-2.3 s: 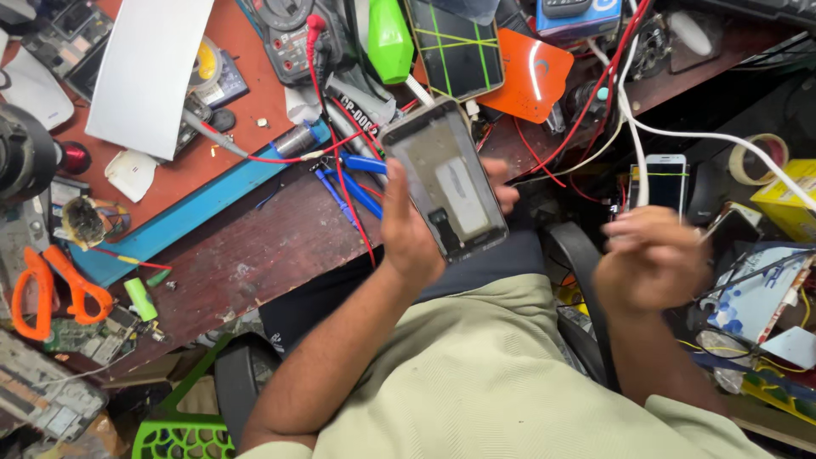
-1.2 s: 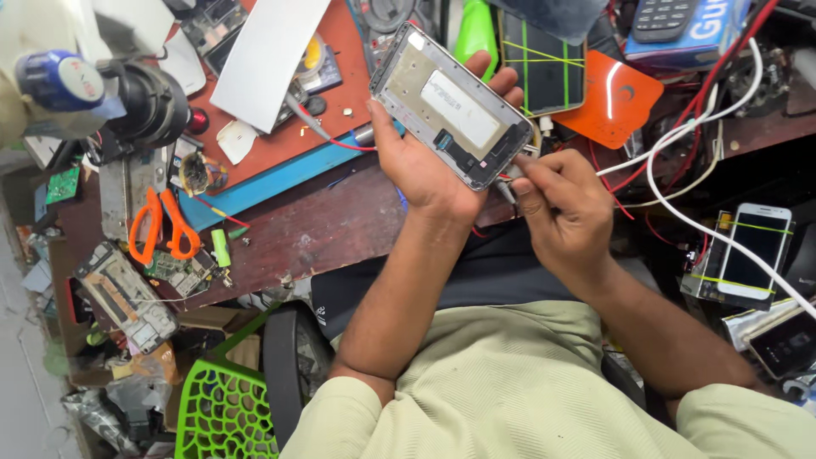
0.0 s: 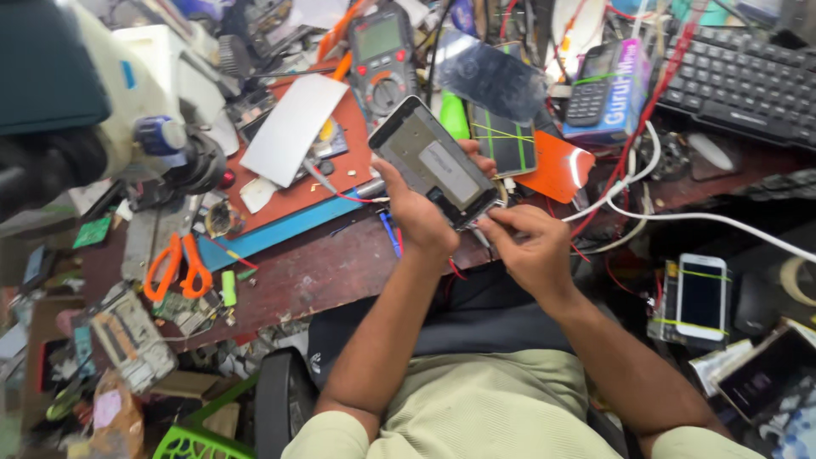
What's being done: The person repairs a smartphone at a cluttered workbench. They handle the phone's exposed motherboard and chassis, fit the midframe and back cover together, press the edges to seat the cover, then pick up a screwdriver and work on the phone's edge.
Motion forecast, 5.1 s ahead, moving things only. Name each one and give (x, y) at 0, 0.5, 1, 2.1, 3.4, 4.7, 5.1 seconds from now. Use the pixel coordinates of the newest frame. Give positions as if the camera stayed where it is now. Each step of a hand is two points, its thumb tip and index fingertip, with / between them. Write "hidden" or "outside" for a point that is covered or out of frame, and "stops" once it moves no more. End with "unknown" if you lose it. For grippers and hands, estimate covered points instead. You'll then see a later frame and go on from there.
smartphone with exposed metal chassis: (433, 162) (471, 144) (502, 178) (515, 158) (498, 177) (497, 162) (503, 161)
left hand: (369, 161)/(459, 141) (415, 121)/(464, 111) (459, 164)/(481, 167) (504, 181)/(501, 136) (451, 176)/(482, 138) (446, 172)/(455, 108) (448, 177)/(462, 112)
right hand: (478, 224)/(486, 211) (496, 161)/(492, 114) (546, 196)/(513, 165) (526, 178)/(522, 155) (500, 207)/(539, 156) (512, 190)/(543, 137) (522, 195)/(543, 134)

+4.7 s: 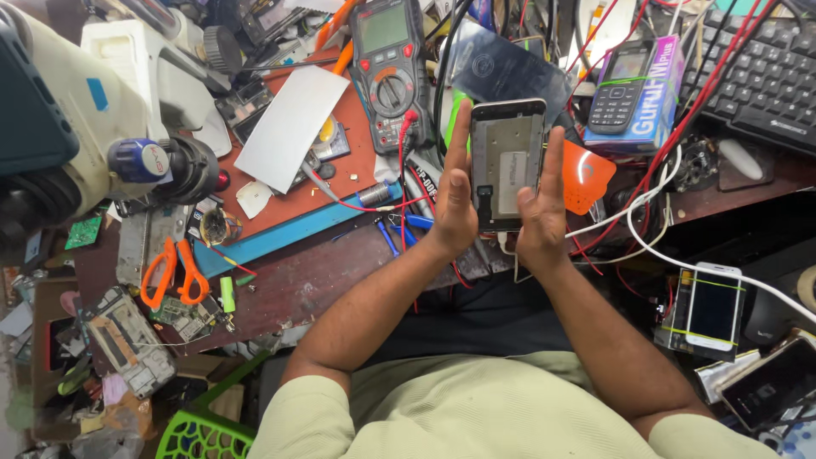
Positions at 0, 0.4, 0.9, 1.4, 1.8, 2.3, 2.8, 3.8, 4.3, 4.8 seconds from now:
left hand: (454, 179)/(465, 103) (456, 185)/(471, 108) (462, 181)/(479, 108) (461, 182)/(480, 110) (462, 184)/(479, 110) (463, 186)/(481, 111) (464, 186)/(478, 111) (464, 184)/(478, 112) (468, 185)/(480, 110) (471, 184)/(484, 109)
right hand: (522, 192)/(557, 135) (532, 197)/(558, 132) (523, 206)/(572, 134) (516, 207)/(568, 137) (515, 208)/(567, 139) (513, 204)/(566, 139) (511, 204)/(565, 138) (522, 194)/(556, 137) stops

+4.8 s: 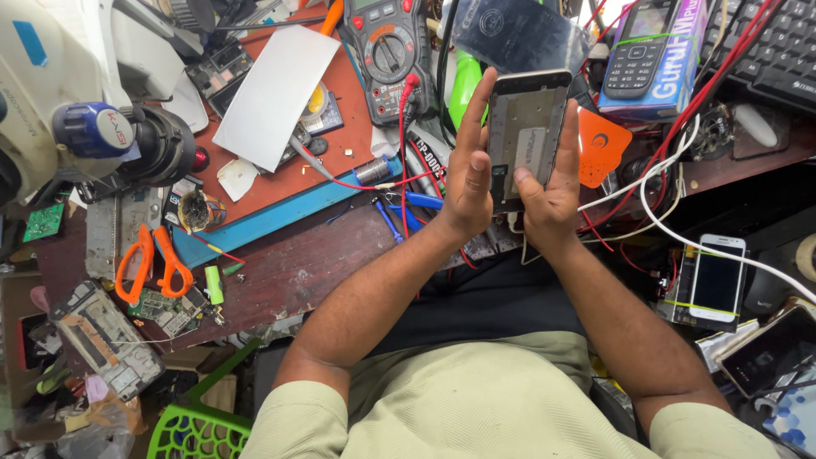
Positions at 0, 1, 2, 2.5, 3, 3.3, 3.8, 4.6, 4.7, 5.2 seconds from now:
left hand: (478, 160)/(487, 78) (480, 161)/(488, 83) (469, 153)/(490, 72) (467, 158)/(490, 76) (471, 157)/(494, 80) (485, 140)/(496, 79) stops

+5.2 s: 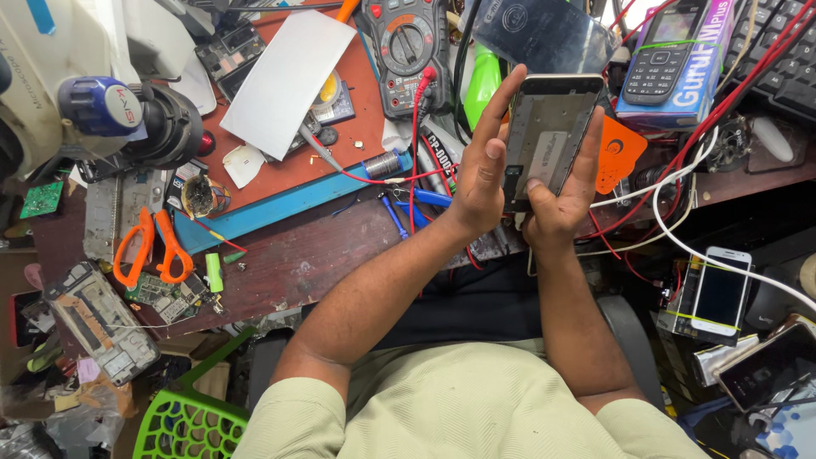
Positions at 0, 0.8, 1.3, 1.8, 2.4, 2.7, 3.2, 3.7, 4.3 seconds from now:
left hand: (492, 143)/(513, 81) (491, 146)/(513, 80) (492, 150)/(516, 77) (491, 152)/(514, 79) (490, 153)/(512, 81) (494, 152)/(512, 80) (511, 149)/(508, 81) (504, 147)/(510, 86) (503, 149)/(512, 84)

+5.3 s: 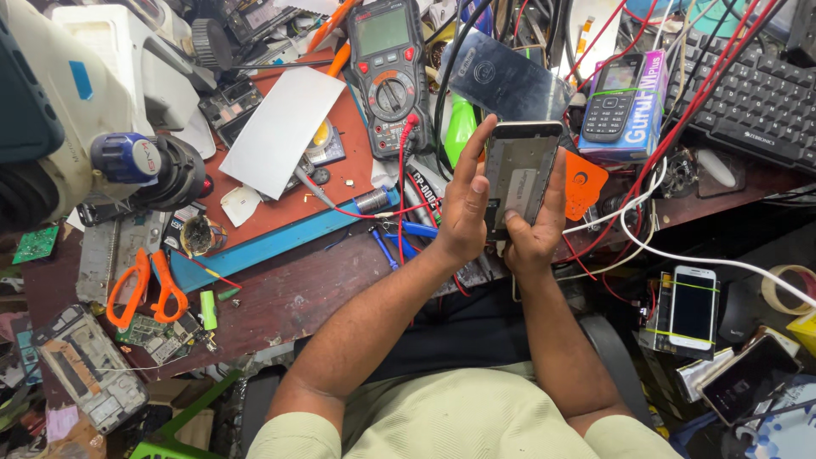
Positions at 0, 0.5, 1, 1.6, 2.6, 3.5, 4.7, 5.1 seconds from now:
smartphone with exposed metal chassis: (520, 180) (521, 179) (521, 178) (521, 177) (522, 176) (522, 180) (516, 185) (509, 192)
left hand: (481, 180)/(488, 122) (481, 180)/(488, 121) (480, 179)/(490, 121) (477, 180)/(485, 120) (502, 174)/(484, 119) (500, 169)/(507, 160) (523, 192)/(519, 162) (516, 208)/(521, 177)
right hand: (512, 219)/(561, 150) (513, 218)/(561, 149) (512, 217)/(564, 149) (512, 221)/(562, 149) (512, 219)/(564, 152) (509, 222)/(565, 159) (509, 214)/(560, 165) (500, 214)/(552, 186)

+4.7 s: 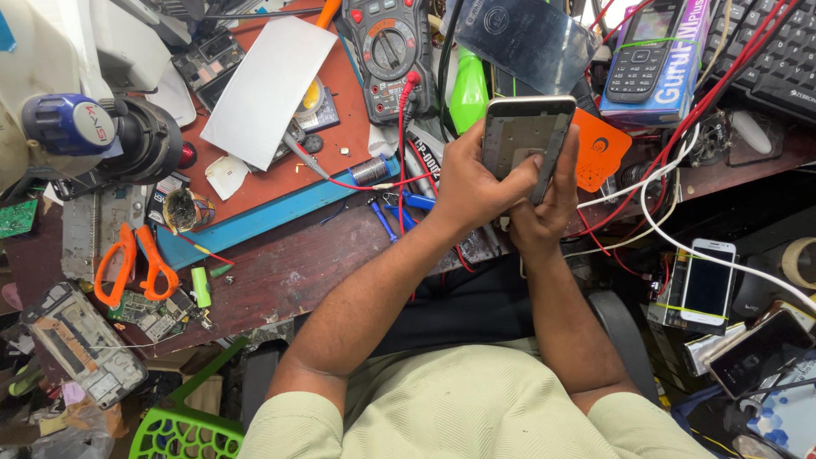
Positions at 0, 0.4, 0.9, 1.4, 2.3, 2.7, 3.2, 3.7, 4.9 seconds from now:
smartphone with exposed metal chassis: (527, 153) (518, 162) (512, 164) (511, 163) (512, 153) (523, 147) (533, 145) (465, 140) (502, 150)
left hand: (534, 162)/(530, 129) (526, 179)/(532, 145) (520, 179)/(535, 155) (525, 174)/(534, 155) (528, 163)/(536, 142) (511, 162)/(528, 119) (495, 131)/(495, 111) (436, 127)/(440, 123) (455, 119)/(467, 105)
right hand: (518, 184)/(576, 131) (508, 185)/(567, 155) (502, 190)/(562, 160) (501, 190)/(561, 160) (501, 184)/(561, 150) (516, 184)/(577, 132) (515, 181)/(578, 125) (465, 183)/(513, 127) (497, 182)/(556, 130)

